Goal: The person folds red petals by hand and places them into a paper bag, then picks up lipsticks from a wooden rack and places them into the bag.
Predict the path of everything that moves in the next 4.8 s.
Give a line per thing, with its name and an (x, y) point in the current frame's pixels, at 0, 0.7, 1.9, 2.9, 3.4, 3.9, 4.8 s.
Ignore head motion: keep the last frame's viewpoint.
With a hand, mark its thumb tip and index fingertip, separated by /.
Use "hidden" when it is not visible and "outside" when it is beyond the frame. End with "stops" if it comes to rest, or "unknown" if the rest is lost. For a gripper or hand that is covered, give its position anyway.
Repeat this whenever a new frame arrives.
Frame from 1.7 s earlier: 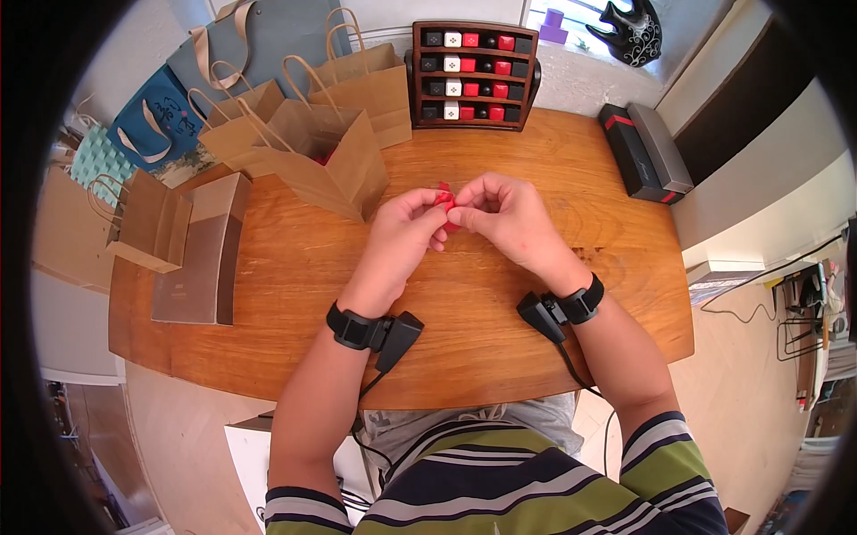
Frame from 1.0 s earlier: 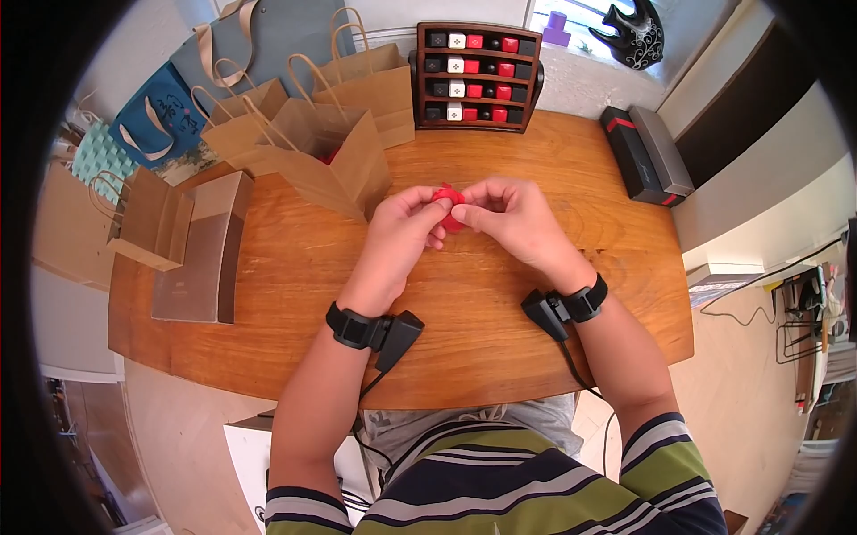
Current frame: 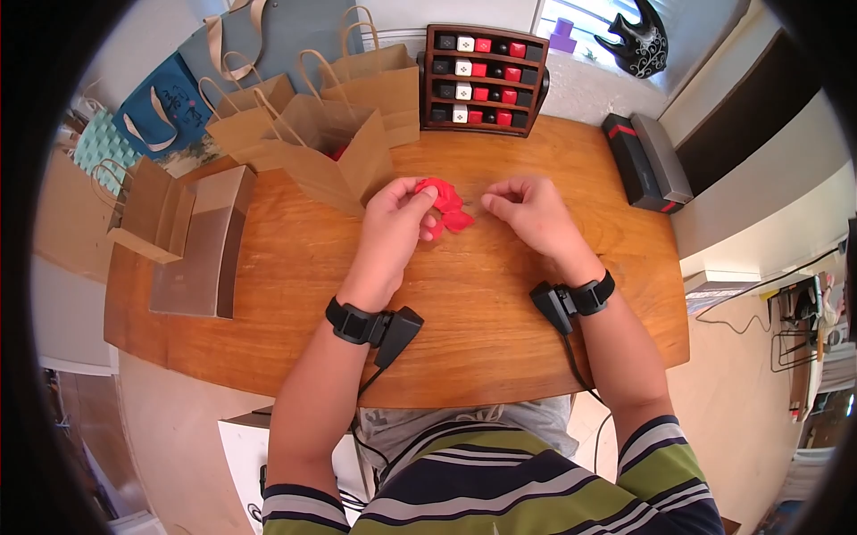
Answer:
bunch of red petals: (441, 198) (424, 188) (439, 200) (447, 198) (446, 205) stops
left hand: (432, 187)/(440, 188) (418, 180)/(426, 182) (427, 187)/(440, 196) (424, 176)/(441, 200) (440, 196)/(452, 203) stops
right hand: (485, 198)/(489, 199) (469, 223)/(478, 217) (463, 190)/(470, 189) (460, 194)/(464, 196) (453, 202)/(464, 205) (455, 202)/(459, 208) (457, 197)/(454, 204)

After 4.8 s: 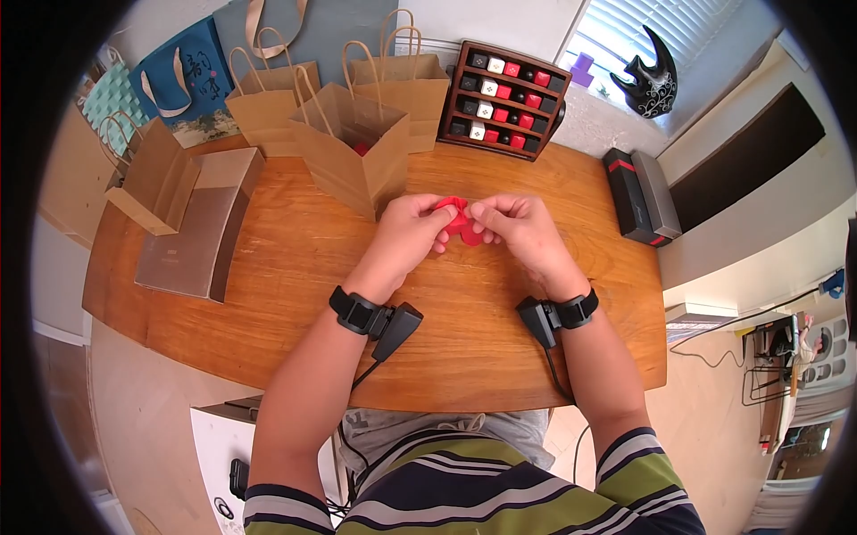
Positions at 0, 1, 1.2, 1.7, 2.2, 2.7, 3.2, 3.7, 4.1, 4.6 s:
bunch of red petals: (455, 214) (436, 192) (434, 188) (435, 184) (433, 182) (446, 196) (473, 225) (470, 230) (472, 232) (477, 227)
left hand: (454, 207)/(462, 212) (435, 187)/(443, 190) (434, 185)/(441, 187) (433, 182)/(442, 184) (433, 178)/(441, 181) (442, 195)/(450, 200) (464, 207)/(473, 219) (470, 222)/(475, 225) stops
right hand: (472, 209)/(466, 216) (473, 243)/(478, 235) (483, 235)/(482, 224) (466, 230)/(458, 219) (440, 246)/(436, 235) (474, 227)/(470, 207) (476, 227)/(477, 201) (492, 232)/(493, 214) (495, 221)/(492, 219) (485, 226)/(483, 223)

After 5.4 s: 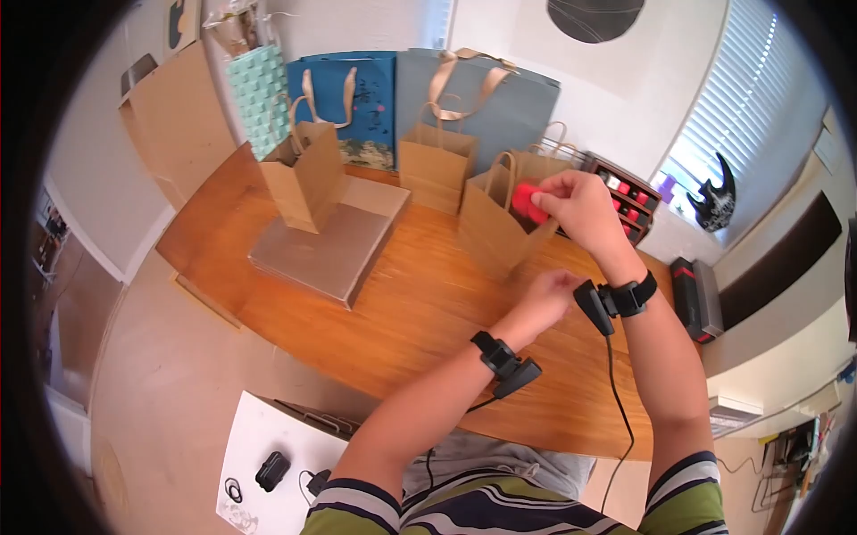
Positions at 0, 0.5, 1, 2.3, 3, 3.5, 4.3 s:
brown paper bag with red petals: (506, 222) (506, 222) (506, 222) (353, 165) (358, 163) (358, 162) (357, 177)
brown paper bag with dark stems: (305, 178) (305, 178) (305, 178) (305, 178) (305, 178) (316, 180) (314, 204)
left hand: (587, 279)/(584, 294) (589, 283)/(588, 284) (303, 217)/(267, 207) (314, 231)/(262, 202) (274, 204)/(267, 191) (300, 202)/(305, 185) (295, 233)/(301, 213)
right hand: (546, 192)/(552, 190) (569, 235)/(574, 209) (520, 261)/(537, 220) (350, 177)/(376, 133) (373, 188)/(366, 173) (378, 188)/(373, 170) (388, 197)/(372, 183)

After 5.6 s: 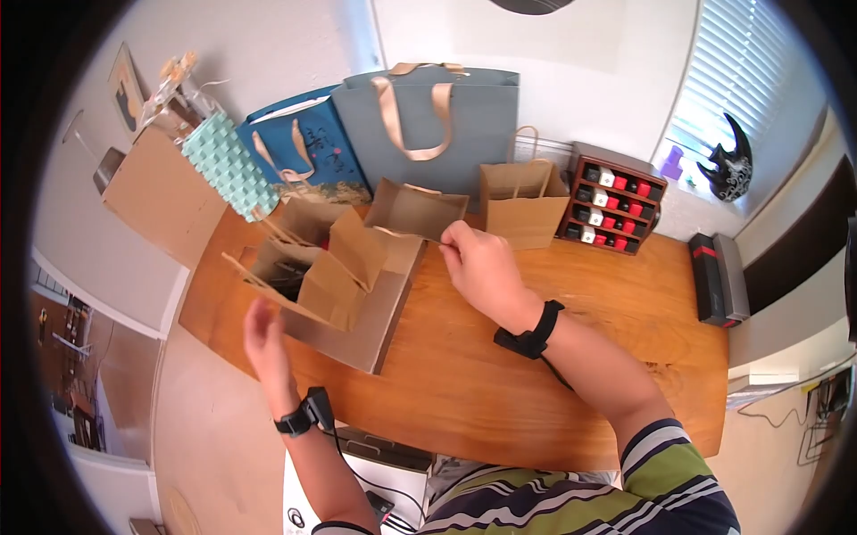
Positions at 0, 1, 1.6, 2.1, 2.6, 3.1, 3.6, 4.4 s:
empty brown paper bag: (416, 214) (589, 299) (580, 293) (566, 279) (555, 267) (559, 330) (553, 336) (552, 308)
left hand: (269, 321)/(257, 303) (563, 345)/(564, 289) (565, 329)/(546, 265) (551, 314)/(527, 254) (541, 304)/(511, 245) (525, 356)/(545, 293) (518, 358)/(543, 306) (522, 335)/(533, 278)
right hand: (448, 247)/(453, 244) (645, 332)/(646, 312) (641, 298)/(624, 283) (629, 306)/(615, 300) (627, 305)/(615, 304) (587, 267)/(572, 252) (544, 259)/(542, 242) (556, 255)/(543, 256)

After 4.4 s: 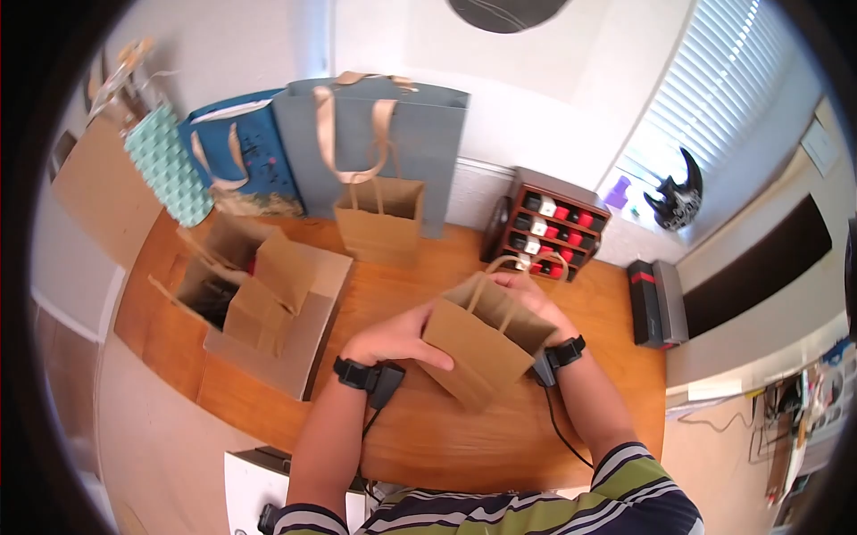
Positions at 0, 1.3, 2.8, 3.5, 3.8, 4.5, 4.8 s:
empty brown paper bag: (483, 340) (524, 359) (468, 298) (474, 295) (474, 295) (476, 305) (473, 305)
left hand: (453, 368)/(465, 307) (482, 326)/(473, 299) (468, 338)/(454, 301) (465, 336)/(449, 281) (467, 336)/(450, 283) (469, 341)/(455, 292) (468, 341)/(454, 297)
right hand: (490, 283)/(476, 283) (547, 277)/(522, 277) (544, 280)/(524, 278) unknown

